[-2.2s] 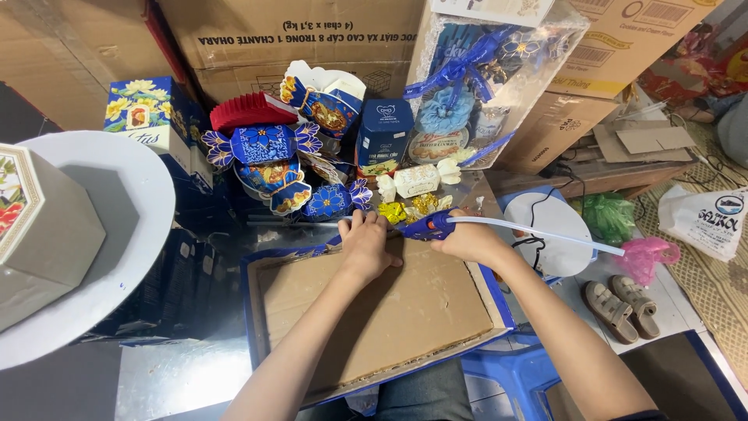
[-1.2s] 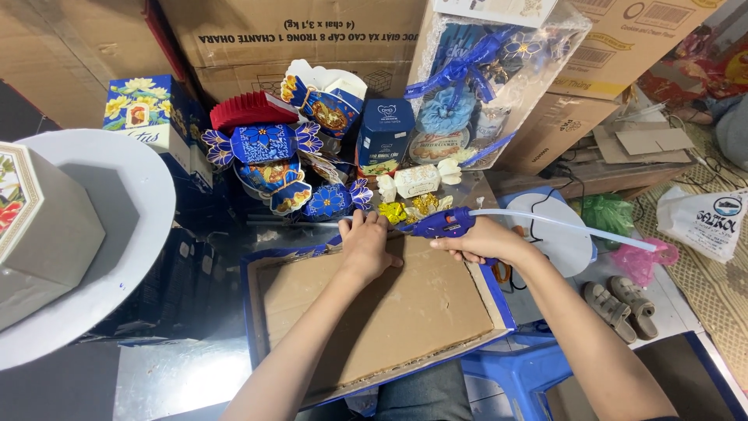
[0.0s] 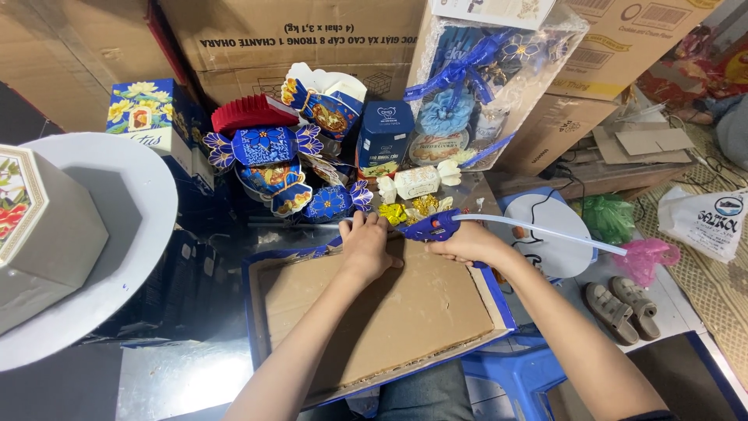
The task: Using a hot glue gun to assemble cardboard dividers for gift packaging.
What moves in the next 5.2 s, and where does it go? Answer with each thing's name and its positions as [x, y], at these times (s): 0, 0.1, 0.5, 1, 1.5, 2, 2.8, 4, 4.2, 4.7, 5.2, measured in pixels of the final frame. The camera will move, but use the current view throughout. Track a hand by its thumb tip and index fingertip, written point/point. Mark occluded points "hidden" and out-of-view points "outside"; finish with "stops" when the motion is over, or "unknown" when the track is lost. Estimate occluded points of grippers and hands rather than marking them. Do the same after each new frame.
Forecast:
blue hot glue gun: [432, 228] [428, 229] [443, 225] [447, 225] [453, 225] [456, 224] [444, 225] [422, 234] [414, 237] [417, 237] [434, 231]
right hand: [435, 248]/[442, 252] [427, 249]/[435, 252] [440, 246]/[464, 233] [448, 240]/[465, 241] [451, 248]/[470, 238] [451, 242]/[472, 231] [435, 243]/[456, 233] [419, 252]/[430, 252] [400, 255]/[413, 244] [411, 255]/[424, 243] [427, 252]/[442, 237]

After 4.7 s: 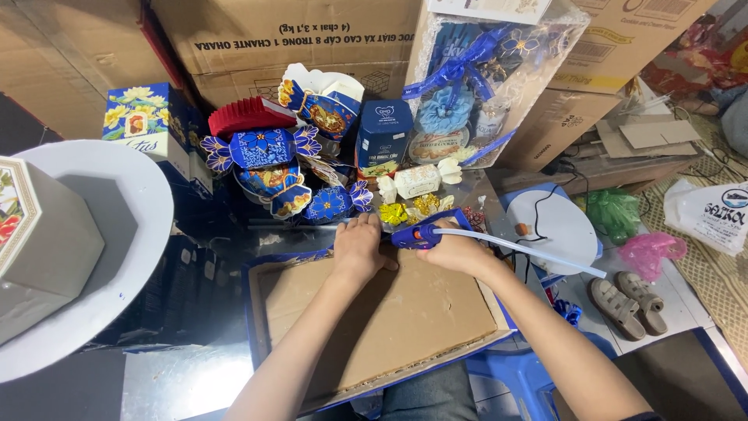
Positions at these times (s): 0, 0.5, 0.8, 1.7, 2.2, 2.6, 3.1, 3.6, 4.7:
blue hot glue gun: [417, 237] [434, 231] [420, 235] [439, 226] [466, 223] [473, 225] [567, 290] [568, 304] [528, 341]
blue cardboard-lined gift tray: [379, 312] [379, 314] [380, 313] [380, 311] [379, 311] [378, 310] [381, 307] [378, 326] [410, 343]
left hand: [393, 269]/[376, 228] [394, 269]/[376, 229] [394, 269]/[376, 229] [392, 268]/[375, 226] [392, 269]/[376, 229] [392, 269]/[376, 228] [393, 258]/[376, 214] [314, 279]/[303, 296] [375, 212]/[385, 227]
right hand: [411, 255]/[424, 243] [427, 252]/[442, 237] [409, 248]/[419, 240] [438, 248]/[458, 234] [464, 241]/[485, 231] [467, 243]/[490, 233] [534, 283]/[534, 293] [537, 296]/[529, 299] [502, 339]/[498, 334]

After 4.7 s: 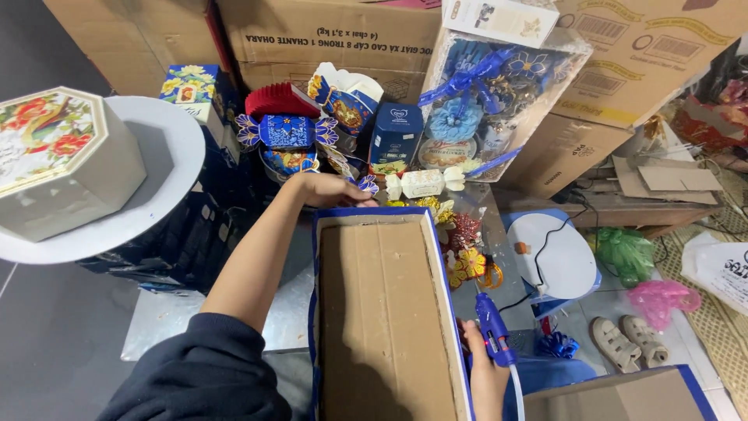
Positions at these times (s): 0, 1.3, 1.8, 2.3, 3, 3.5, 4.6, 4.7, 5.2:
blue hot glue gun: [493, 330] [345, 245] [346, 241] [350, 243] [356, 243] [359, 240] [365, 234] stops
left hand: [371, 195]/[379, 212] [376, 210]/[377, 218] [376, 209]/[372, 219] [375, 211]/[371, 221] [380, 212]/[376, 219] [386, 210]/[383, 219] [379, 210]/[380, 220] stops
right hand: [468, 323]/[467, 322] [334, 252]/[346, 252] [335, 250]/[353, 257] [343, 249]/[357, 258] [356, 249]/[363, 256] [360, 247]/[367, 255] [361, 245]/[376, 252] [361, 246]/[376, 253] [362, 245]/[383, 254]

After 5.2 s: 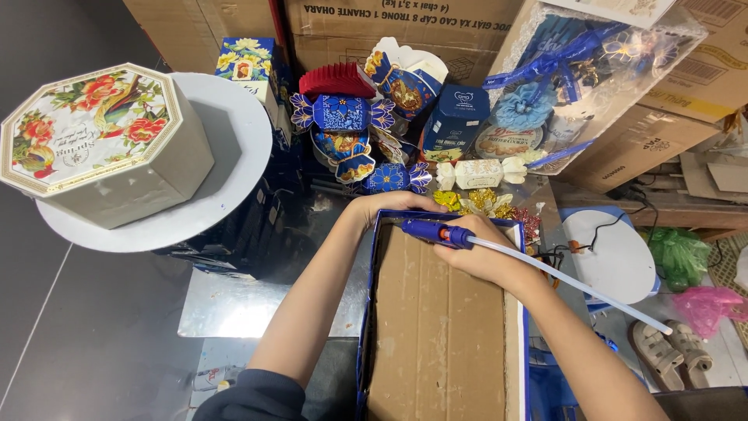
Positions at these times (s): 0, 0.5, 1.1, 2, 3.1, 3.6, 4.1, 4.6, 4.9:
blue hot glue gun: [438, 233] [455, 234] [478, 233] [435, 244] [403, 247] stops
blue cardboard-lined gift tray: [444, 320] [443, 320] [444, 321] [419, 314] stops
left hand: [452, 210]/[449, 217] [446, 212]/[444, 222] [452, 212]/[449, 221] [399, 205]/[402, 205] [404, 213]/[403, 214] [405, 213]/[402, 210] [403, 215]/[401, 215] [401, 218]/[399, 221] [400, 218]/[398, 221]
right hand: [431, 245]/[455, 258] [451, 245]/[471, 258] [458, 256]/[472, 269] [418, 256]/[410, 250] [391, 254]/[405, 262] [393, 254]/[402, 261] [395, 256]/[403, 263] [397, 254]/[401, 263] [403, 259]/[403, 263]

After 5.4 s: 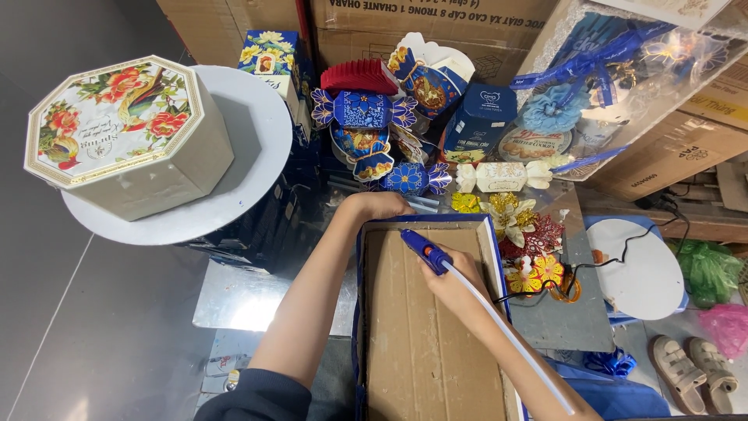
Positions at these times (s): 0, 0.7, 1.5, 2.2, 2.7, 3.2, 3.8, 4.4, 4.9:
blue hot glue gun: [427, 251] [433, 249] [429, 250] [434, 248] [440, 248] [495, 246] [469, 245] [447, 228] [445, 224]
blue cardboard-lined gift tray: [432, 323] [431, 322] [431, 317] [431, 314] stops
left hand: [419, 222]/[416, 225] [416, 221]/[415, 226] [413, 223]/[413, 227] [419, 221]/[415, 225] [418, 222]/[414, 225] [411, 218]/[433, 217] [430, 220]/[442, 220] stops
right hand: [425, 260]/[424, 266] [428, 259]/[436, 269] [419, 259]/[425, 269] [427, 256]/[440, 271] [433, 257]/[446, 271] [471, 255]/[470, 266] [448, 257]/[455, 274] [433, 240]/[450, 232] [434, 243]/[452, 230]

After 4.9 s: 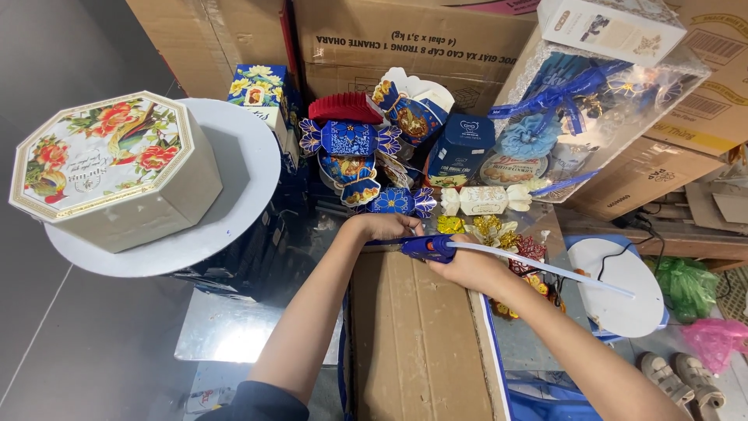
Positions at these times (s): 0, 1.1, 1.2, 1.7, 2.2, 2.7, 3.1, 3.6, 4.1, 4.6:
blue hot glue gun: [429, 248] [431, 248] [433, 249] [436, 249] [442, 250] [438, 248] [442, 248] [441, 249] [449, 248] [454, 247]
right hand: [419, 267]/[437, 254] [426, 268]/[439, 260] [428, 268]/[443, 261] [433, 268]/[446, 264] [439, 269]/[451, 265] [431, 268]/[446, 264] [437, 265]/[453, 256] [438, 265]/[451, 258] [447, 265]/[461, 256] [443, 268]/[461, 260]

